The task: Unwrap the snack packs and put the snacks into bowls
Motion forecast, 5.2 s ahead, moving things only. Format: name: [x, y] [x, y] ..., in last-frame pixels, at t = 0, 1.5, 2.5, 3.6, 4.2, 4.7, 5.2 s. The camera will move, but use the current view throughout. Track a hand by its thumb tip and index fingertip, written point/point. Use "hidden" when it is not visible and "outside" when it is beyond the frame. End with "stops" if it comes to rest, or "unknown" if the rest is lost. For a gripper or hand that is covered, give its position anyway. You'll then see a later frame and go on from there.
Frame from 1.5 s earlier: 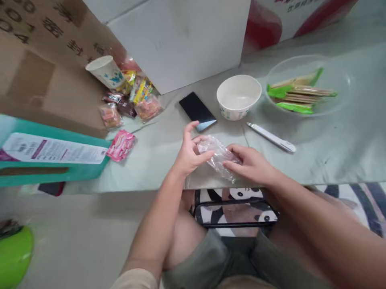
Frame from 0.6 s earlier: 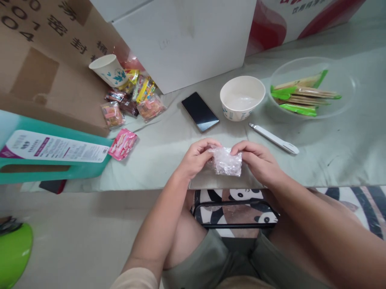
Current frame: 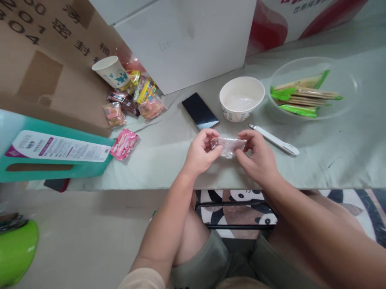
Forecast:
clear plastic wrap: [228, 147] [240, 100] hidden hidden [236, 93] stops
clear plastic wrap: [152, 108] [152, 108] [152, 108] hidden [230, 139] [239, 132] [217, 123]
pink-red snack packets: [152, 108] [152, 108] [152, 108] hidden [229, 140] [239, 134] [217, 124]
yellow wrapped snack pack: [145, 90] [145, 90] [145, 90] [163, 122] [167, 132] stops
white utility knife: [274, 140] [274, 140] [274, 140] [274, 140] [274, 140] [274, 140] [259, 129]
left hand: [225, 149]/[218, 139] [242, 90]/[250, 96] [153, 139]/[146, 141] [124, 139]/[118, 150] [217, 155]/[213, 134] [236, 133]/[225, 119] [227, 123]/[216, 112]
right hand: [236, 150]/[236, 137] [252, 145]/[247, 139] [192, 158]/[189, 156] [165, 151]/[160, 132] [215, 143]/[231, 122] [243, 141]/[242, 126] [257, 138]/[257, 126]

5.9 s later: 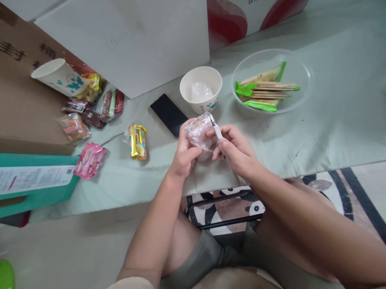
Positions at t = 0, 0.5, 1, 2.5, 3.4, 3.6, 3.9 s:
clear plastic wrap: [201, 132] [199, 129] [173, 130] [184, 161] [182, 178] stops
pink-red snack packets: [201, 134] [199, 131] [174, 131] [190, 157] [192, 158] [191, 157] [189, 156]
white utility knife: [220, 138] [209, 141] [222, 138] [242, 139] stops
left hand: [204, 147]/[194, 122] [204, 146]/[189, 120] [174, 137]/[159, 119] [176, 162]/[171, 147] [169, 176]/[162, 186] [170, 164]/[157, 167] [172, 166]/[168, 174]
right hand: [216, 138]/[211, 137] [202, 145]/[204, 155] [211, 150]/[215, 159] [201, 174]/[200, 148] [207, 174]/[205, 175] [200, 163]/[194, 151] [195, 168]/[185, 149]

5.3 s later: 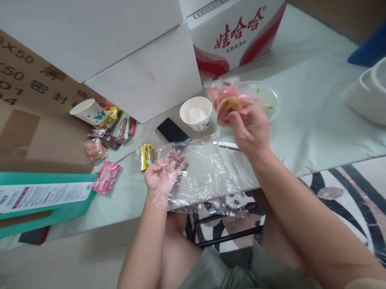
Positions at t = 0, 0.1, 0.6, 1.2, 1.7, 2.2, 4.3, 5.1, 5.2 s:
clear plastic wrap: [204, 177] [203, 175] [205, 172] [197, 171] [200, 171] [188, 169] [181, 185] [194, 161] [194, 161]
pink-red snack packets: [224, 100] [246, 77] [254, 94] stops
left hand: [162, 166]/[160, 171] [164, 166]/[161, 172] [165, 168]/[162, 170] [168, 161]/[171, 163] [177, 166]/[176, 164] [171, 161]/[170, 160] [136, 164]/[144, 168] [156, 155]/[152, 160] [156, 156]/[153, 161]
right hand: [229, 111]/[224, 109] [246, 92]/[244, 81] [223, 122]/[219, 120] [212, 144]/[211, 131] [214, 142]/[211, 129] [205, 167]/[206, 175] [196, 164]/[203, 162] [222, 138]/[228, 134] [223, 138]/[229, 135]

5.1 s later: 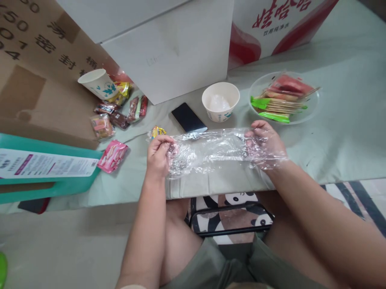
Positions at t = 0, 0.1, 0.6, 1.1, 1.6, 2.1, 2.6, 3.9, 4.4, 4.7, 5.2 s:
clear plastic wrap: [214, 151] [214, 150] [210, 151] [195, 164] [212, 167] [210, 152] [210, 157] [209, 152] [209, 156] [207, 159] [209, 155]
left hand: [173, 138]/[169, 143] [173, 140]/[169, 144] [176, 147]/[171, 141] [167, 150]/[165, 137] [175, 137]/[181, 135] [206, 146]/[201, 141] [199, 147]/[195, 148] [204, 149]/[201, 145] [195, 146]/[194, 146] [193, 142]/[194, 150] [198, 153]/[196, 148]
right hand: [249, 130]/[255, 127] [250, 130]/[256, 128] [240, 135]/[246, 131] [236, 133]/[232, 132] [207, 160]/[209, 162] [218, 142]/[212, 142] [228, 147]/[225, 149] [213, 150]/[217, 148] [222, 143]/[221, 146] [221, 145]/[224, 153] [214, 156]/[219, 151]

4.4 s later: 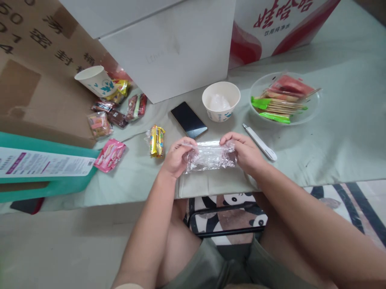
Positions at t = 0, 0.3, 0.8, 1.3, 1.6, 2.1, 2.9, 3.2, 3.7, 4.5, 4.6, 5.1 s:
clear plastic wrap: [209, 156] [207, 159] [209, 155] [215, 156] [212, 154] [210, 151] [214, 145] [223, 131] [215, 130] [218, 112] [219, 109] [221, 99]
left hand: [195, 146]/[194, 146] [193, 142]/[194, 150] [198, 153]/[195, 148] [210, 155]/[210, 149] [210, 152]/[209, 148] [209, 153]/[206, 148] [214, 148]/[207, 144] [209, 132]/[202, 133] [216, 126]/[211, 131] [219, 103]/[224, 98] [216, 103]/[219, 105] [168, 111]/[174, 108]
right hand: [223, 143]/[222, 146] [221, 145]/[224, 153] [214, 156]/[219, 151] [214, 154]/[220, 152] [211, 159]/[216, 155] [213, 153]/[217, 144] [220, 146]/[221, 144] [229, 137]/[232, 136] [230, 140]/[231, 137] [241, 131]/[239, 131] [241, 130]/[240, 129] [228, 130]/[228, 128]

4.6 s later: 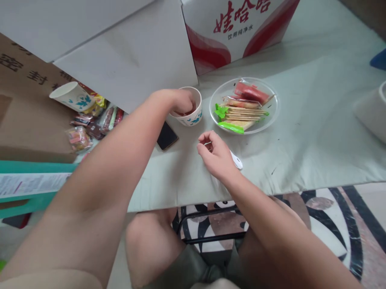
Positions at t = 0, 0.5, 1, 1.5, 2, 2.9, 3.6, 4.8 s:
clear plastic wrap: [184, 121] [187, 110] stops
yellow wrapped snack pack: [127, 156] [127, 156] [115, 153] [128, 165] [162, 164] [171, 160] [177, 155] [163, 149]
white utility knife: [234, 158] [234, 158] [234, 158] [218, 139] [210, 158] [193, 163] [196, 159] [188, 163]
left hand: [184, 114]/[188, 116] [125, 130]/[129, 128] [118, 153]/[116, 150] [119, 153]/[141, 152] [160, 156]/[159, 142] [169, 159]/[171, 160] [180, 169]/[182, 161] [170, 156]/[165, 158]
right hand: [198, 146]/[199, 143] [188, 145]/[189, 143] [185, 154]/[185, 151] [204, 163]/[204, 155] [199, 164]/[198, 160] [180, 174]/[182, 166] [185, 167]/[186, 160] [179, 165]/[182, 173]

